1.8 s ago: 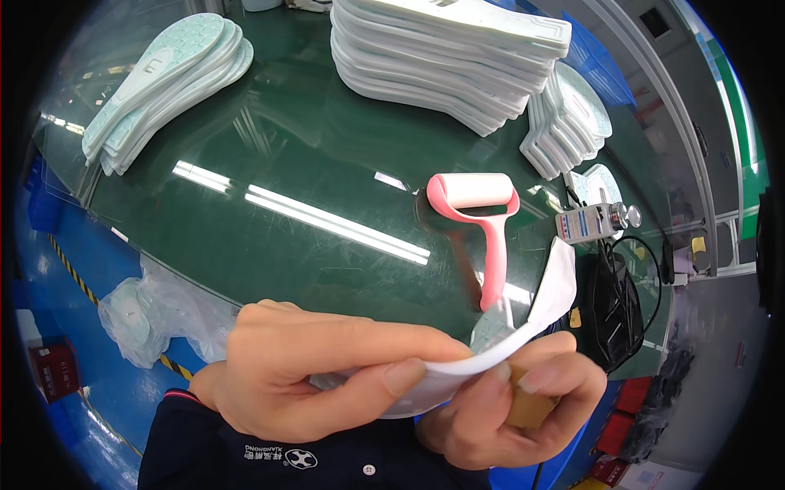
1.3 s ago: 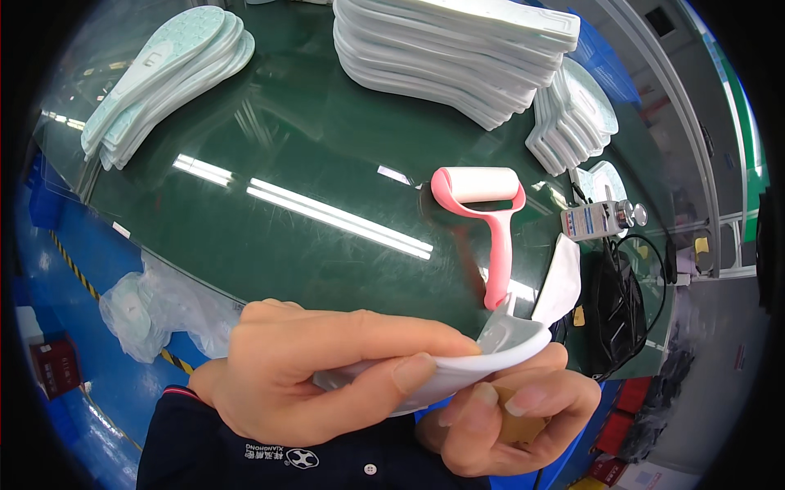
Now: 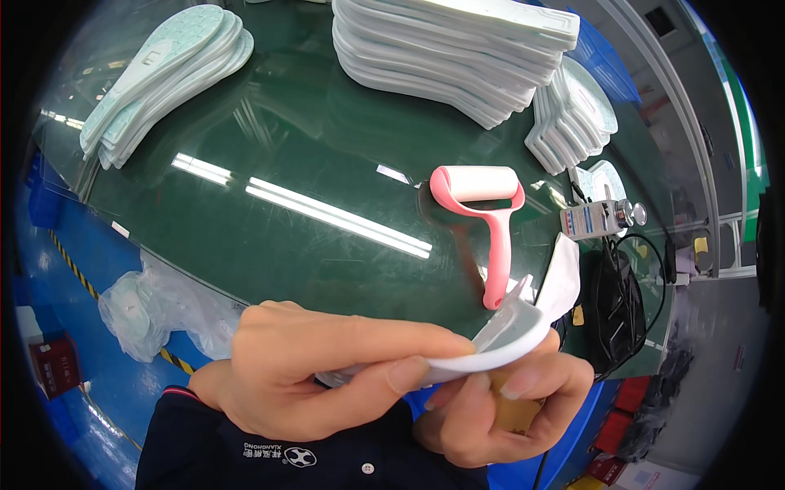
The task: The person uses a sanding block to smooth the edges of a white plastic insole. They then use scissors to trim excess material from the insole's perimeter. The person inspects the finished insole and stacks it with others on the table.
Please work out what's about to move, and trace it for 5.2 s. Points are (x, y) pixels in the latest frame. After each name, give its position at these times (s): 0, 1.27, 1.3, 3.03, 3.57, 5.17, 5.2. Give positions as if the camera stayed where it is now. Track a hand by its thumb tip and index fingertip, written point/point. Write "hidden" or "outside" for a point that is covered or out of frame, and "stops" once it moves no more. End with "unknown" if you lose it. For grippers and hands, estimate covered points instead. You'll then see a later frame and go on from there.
white and mint plastic insole: (485, 352) (495, 374) (503, 383) (472, 328) (499, 331) (465, 358) (462, 357)
tan sanding block: (515, 404) (504, 419) (508, 429) (653, 313) (634, 334) (646, 370) (641, 365)
left hand: (399, 365)/(433, 342) (400, 384)/(435, 373) (405, 389)/(440, 377) (349, 392)/(360, 346) (351, 386)/(408, 316) (331, 372)/(330, 319) (330, 370)/(331, 317)
right hand: (437, 380)/(502, 377) (483, 408)/(544, 407) (480, 415)/(540, 413) (659, 288)/(680, 275) (636, 323)/(647, 306) (635, 346)/(665, 347) (630, 341)/(663, 341)

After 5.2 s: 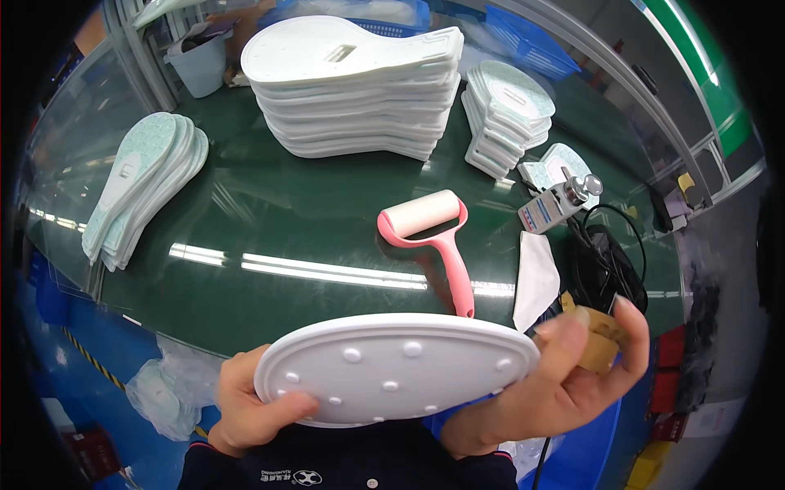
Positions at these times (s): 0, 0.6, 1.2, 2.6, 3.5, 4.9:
white and mint plastic insole: (395, 370) (344, 333) (401, 297) (369, 388) (388, 394) (393, 364)
tan sanding block: (597, 341) hidden hidden (493, 258) stops
left hand: (308, 396)/(306, 359) (220, 333)/(241, 264) (393, 382)/(408, 348) (342, 416)/(333, 387) (352, 428)/(353, 382) (364, 384)/(354, 357)
right hand: (571, 323)/(619, 309) (535, 270)/(470, 237) (445, 291)/(450, 241) (398, 451)/(446, 319) (433, 423)/(487, 315) (544, 334)/(559, 319)

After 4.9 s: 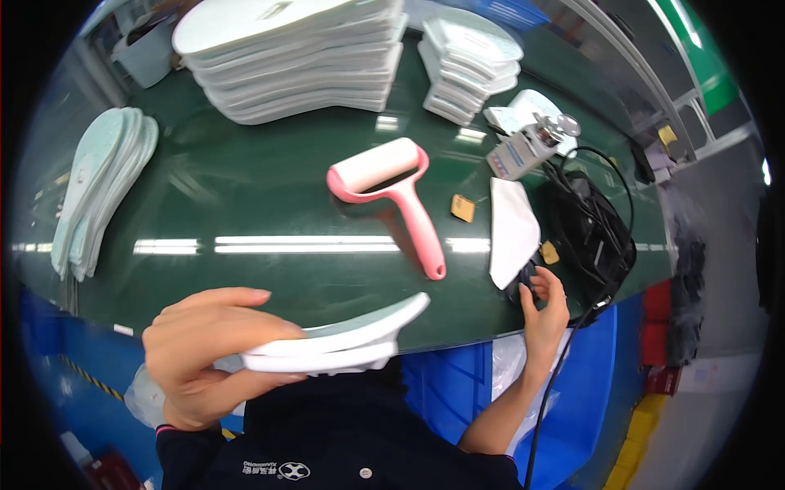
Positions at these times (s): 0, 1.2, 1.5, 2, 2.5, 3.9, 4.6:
white and mint plastic insole: (337, 341) (318, 379) (323, 380) (318, 378) (321, 379) (321, 380) (328, 376)
dark-handled scissors: (524, 281) (479, 376) (475, 378) (476, 382) (467, 390) (473, 396) (502, 352)
left hand: (308, 366)/(290, 335) (284, 418)/(281, 380) (286, 422)/(287, 383) (289, 423)/(286, 384) (300, 425)/(303, 389) (298, 434)/(299, 395) (302, 419)/(306, 385)
right hand: (527, 289)/(541, 272) (466, 396)/(459, 366) (468, 395)/(456, 373) (461, 398)/(452, 374) (455, 404)/(443, 386) (459, 409)/(448, 396) (474, 382)/(475, 337)

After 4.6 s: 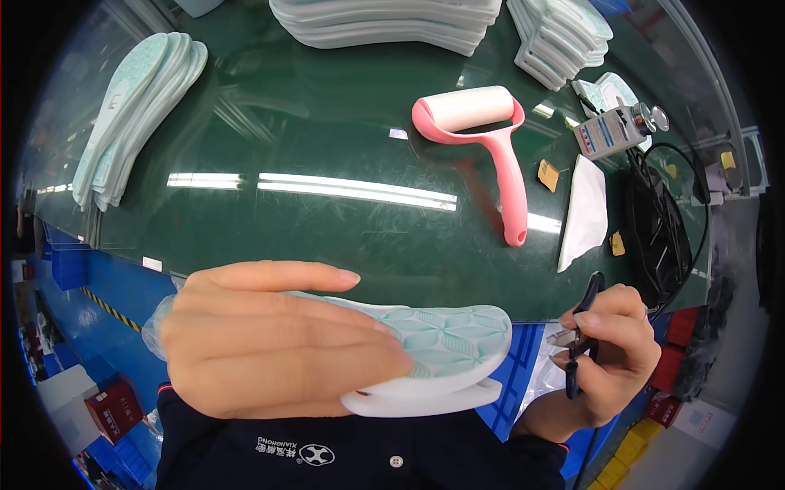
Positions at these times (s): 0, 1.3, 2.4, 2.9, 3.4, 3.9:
white and mint plastic insole: (420, 349) (419, 327) (289, 126) (261, 150) stops
dark-handled scissors: (580, 341) (554, 366) (540, 264) (477, 326) (486, 300) (486, 342)
left hand: (364, 398)/(378, 355) (334, 391)/(346, 382) (273, 176)/(272, 154) (373, 356)/(364, 323) (230, 336)/(234, 339) (260, 388)/(250, 389)
right hand: (554, 370)/(573, 320) (544, 388)/(543, 371) (529, 286)/(552, 245) (476, 335)/(430, 343) (470, 300)/(440, 315) (453, 327)/(433, 379)

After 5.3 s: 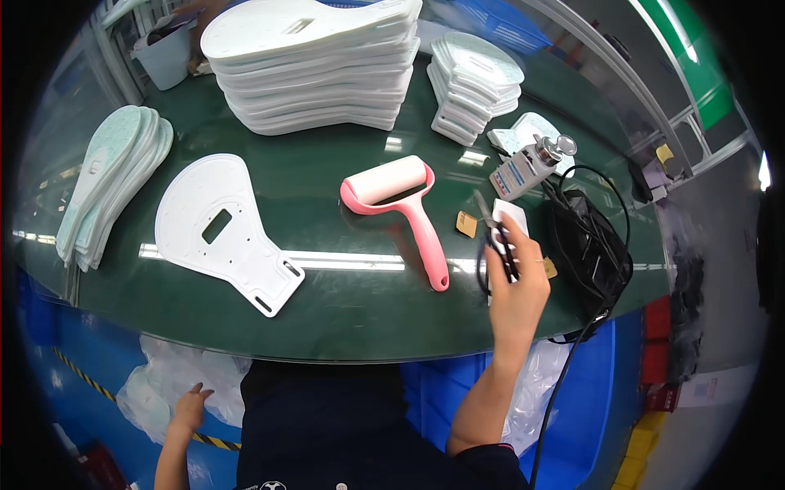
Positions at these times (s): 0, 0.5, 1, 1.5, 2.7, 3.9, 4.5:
white and mint plastic insole: (221, 229) (221, 229) (221, 229) (221, 229) (318, 275) (334, 277) (321, 339)
dark-handled scissors: (497, 245) (519, 254) (521, 264) stops
left hand: (202, 401)/(209, 399) (241, 391)/(246, 367) (315, 441)/(352, 407) (371, 467)/(418, 434) (289, 398)/(287, 331) (287, 406)/(191, 259) (271, 390)/(276, 376)
right hand: (493, 252)/(507, 222) (523, 261)/(533, 246) (267, 463)/(238, 401) (419, 343)/(426, 274) (341, 275)/(308, 261) (418, 329)/(498, 224) (384, 342)/(378, 276)

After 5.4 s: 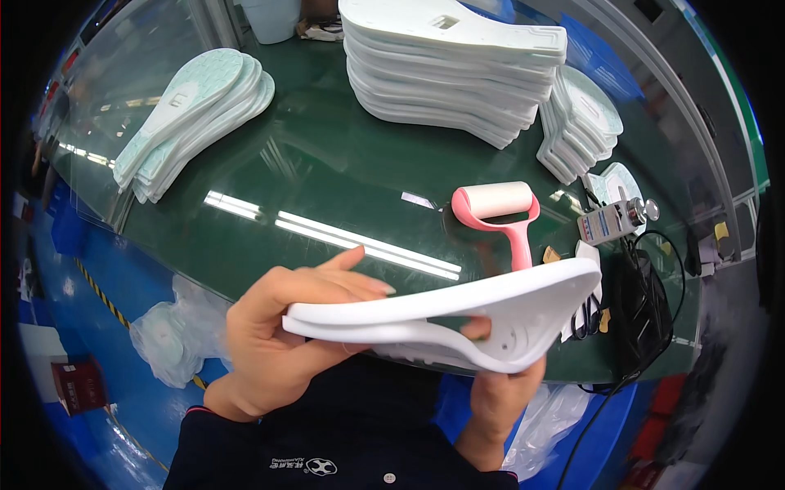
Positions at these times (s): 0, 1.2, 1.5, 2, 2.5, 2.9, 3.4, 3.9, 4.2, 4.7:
white and mint plastic insole: (460, 316) (452, 317) (447, 332) (429, 300) (353, 138) outside (431, 18) stops
white and mint plastic insole: (178, 100) (178, 100) (178, 100) (178, 100) (178, 100) (178, 100) (178, 100) (173, 104) (171, 105) (297, 182)
left hand: (369, 340)/(348, 303) (354, 317)/(354, 293) (381, 368)/(389, 337) (382, 276)/(403, 210) (216, 40)/outside outside outside (221, 96)/(213, 77) (205, 82)/(200, 80) (194, 181)/(182, 149)
right hand: (465, 375)/(512, 297) (470, 371)/(525, 289) (470, 338)/(492, 278) (483, 320)/(454, 255) (466, 304)/(455, 275) (589, 84)/(571, 40) (565, 70)/(567, 30) (495, 275)/(471, 224) (463, 303)/(435, 266) (373, 351)/(407, 255)

